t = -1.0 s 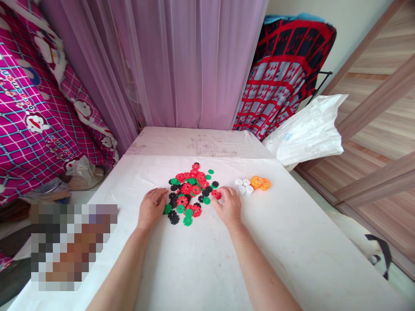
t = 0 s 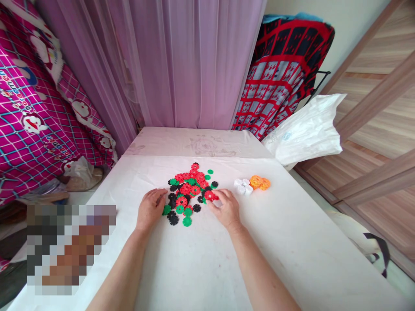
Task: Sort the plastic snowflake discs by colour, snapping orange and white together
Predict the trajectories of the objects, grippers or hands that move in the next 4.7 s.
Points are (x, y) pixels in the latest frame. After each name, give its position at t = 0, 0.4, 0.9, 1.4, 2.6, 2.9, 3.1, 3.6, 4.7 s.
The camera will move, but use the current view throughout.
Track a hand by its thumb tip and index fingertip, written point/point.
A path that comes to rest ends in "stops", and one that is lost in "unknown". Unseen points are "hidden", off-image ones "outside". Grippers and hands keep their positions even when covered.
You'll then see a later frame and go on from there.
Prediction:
right hand: (209, 199)/(211, 193) (217, 195)/(219, 192) (216, 196)/(218, 193) (215, 196)/(217, 193) (210, 194)/(211, 189) (197, 196)/(199, 187) (193, 195)/(198, 186) (195, 195)/(197, 189) (193, 197)/(194, 189)

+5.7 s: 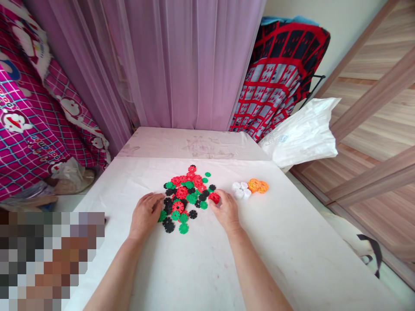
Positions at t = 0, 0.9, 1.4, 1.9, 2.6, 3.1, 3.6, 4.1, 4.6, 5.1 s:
red snowflake disc: (178, 206) (178, 206) hidden hidden hidden (191, 206) (193, 209) (193, 210) (213, 199) (214, 198)
green snowflake disc: (184, 228) (184, 228) (184, 228) (185, 220) (186, 214) (187, 215) (183, 213) stops
left hand: (160, 201)/(164, 197) (160, 201)/(165, 197) (173, 208)/(172, 195) (183, 223)/(175, 194) (179, 207)/(170, 188) (183, 210)/(176, 190) (169, 202)/(167, 187) (167, 201)/(168, 193) stops
right hand: (212, 199)/(213, 192) (201, 201)/(197, 199) (183, 212)/(180, 207) (194, 209)/(192, 207) (189, 208)/(187, 202) (197, 210)/(193, 207) (192, 211)/(191, 207) (192, 212)/(193, 200) (216, 198)/(223, 189) (213, 199)/(217, 190)

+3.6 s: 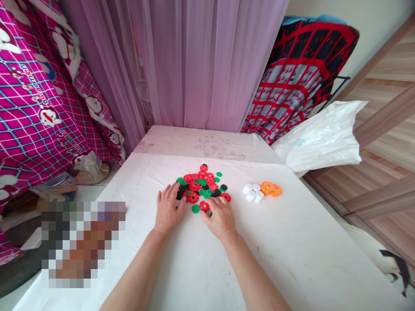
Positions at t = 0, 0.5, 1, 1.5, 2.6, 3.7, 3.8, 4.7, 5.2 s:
red snowflake disc: (204, 206) (204, 207) (224, 198) (226, 198) (227, 197) hidden hidden hidden hidden
red snowflake disc: (193, 198) (193, 198) (193, 198) (193, 198) (193, 198) (227, 196) stops
right hand: (203, 209)/(203, 204) (203, 209)/(204, 198) (227, 197)/(235, 189) (224, 199)/(229, 190) (205, 202)/(202, 202) (227, 198)/(231, 191) (226, 199)/(228, 191) (224, 199)/(225, 190) (222, 199)/(224, 189)

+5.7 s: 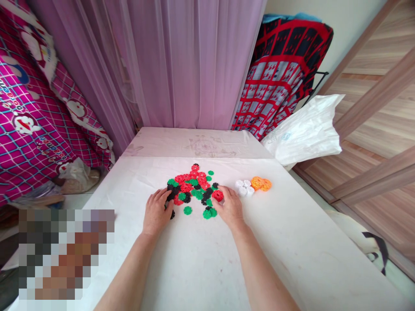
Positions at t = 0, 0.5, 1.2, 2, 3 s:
red snowflake disc: (178, 200) (178, 200) (180, 199) (217, 196) hidden
right hand: (215, 196)/(216, 187) (181, 205)/(176, 201) (178, 202)/(179, 196) (219, 196)/(218, 195) (203, 197)/(198, 194)

